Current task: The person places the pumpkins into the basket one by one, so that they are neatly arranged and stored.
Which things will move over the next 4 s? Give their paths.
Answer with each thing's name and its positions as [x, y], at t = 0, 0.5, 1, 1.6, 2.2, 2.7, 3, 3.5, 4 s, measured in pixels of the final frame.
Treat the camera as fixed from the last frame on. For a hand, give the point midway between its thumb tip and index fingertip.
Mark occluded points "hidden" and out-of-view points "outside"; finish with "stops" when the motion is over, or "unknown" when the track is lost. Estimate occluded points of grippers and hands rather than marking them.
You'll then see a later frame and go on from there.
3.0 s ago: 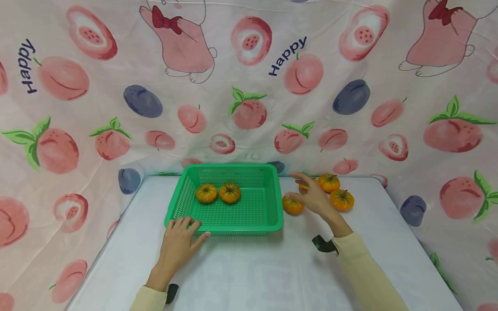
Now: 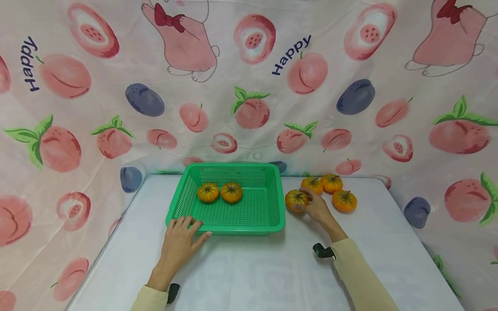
small orange pumpkin: [296, 201] [296, 195] [294, 191] [288, 187] [278, 184] [269, 182] [264, 182] [258, 180] [252, 181]
right hand: [298, 196] [298, 192] [296, 188] [290, 184] [280, 182] [270, 178] [264, 178] [257, 177] [251, 177]

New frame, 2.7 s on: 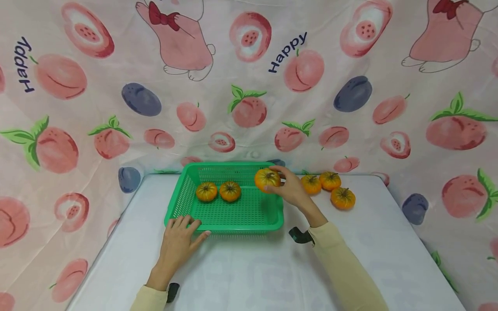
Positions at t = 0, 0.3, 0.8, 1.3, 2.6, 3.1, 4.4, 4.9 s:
small orange pumpkin: [267, 181] [262, 181] [256, 179] [250, 180] [249, 185] [249, 188] [253, 191] [253, 191]
right hand: [268, 176] [262, 176] [255, 175] [249, 175] [250, 179] [250, 183] [250, 182] [245, 176]

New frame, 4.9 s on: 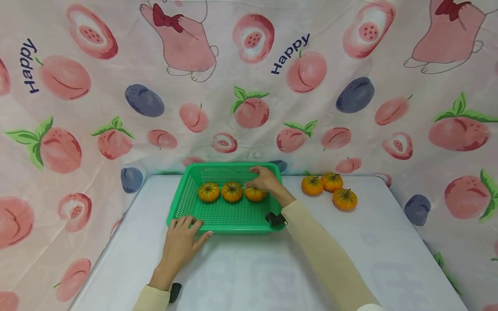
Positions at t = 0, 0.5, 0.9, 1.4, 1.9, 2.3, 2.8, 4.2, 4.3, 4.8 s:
right hand: [248, 177] [249, 175] [255, 177] [268, 178] [285, 176] [296, 177] [308, 181] [347, 185] [348, 186] [351, 189]

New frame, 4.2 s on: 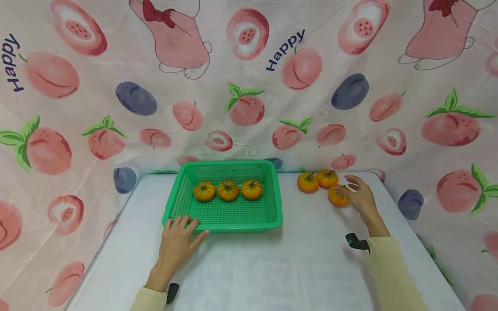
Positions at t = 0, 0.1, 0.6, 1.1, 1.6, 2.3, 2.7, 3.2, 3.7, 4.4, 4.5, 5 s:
small orange pumpkin: [339, 196] [339, 196] [339, 196] [340, 195] [340, 195] [339, 191] [334, 186] [325, 182] [313, 179] [292, 179] [289, 179] [274, 180]
right hand: [342, 181] [343, 182] [346, 186] [345, 190] [343, 192] [341, 186] [335, 183] [327, 179] [313, 176] [293, 176] [289, 177] [275, 177]

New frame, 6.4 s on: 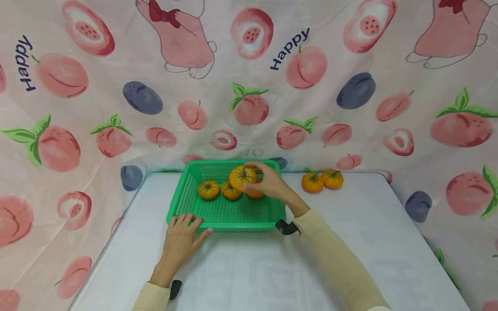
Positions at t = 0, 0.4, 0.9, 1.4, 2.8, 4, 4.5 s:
small orange pumpkin: [243, 179] [235, 182] [227, 188] [220, 189] [209, 205] [205, 212] [203, 211]
right hand: [244, 176] [236, 179] [227, 185] [219, 186] [208, 202] stops

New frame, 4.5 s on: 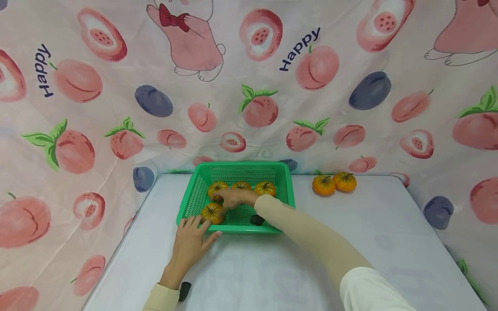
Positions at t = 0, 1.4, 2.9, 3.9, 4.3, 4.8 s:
right hand: [215, 207] [222, 193] [258, 191] [282, 189] [292, 189] [303, 189]

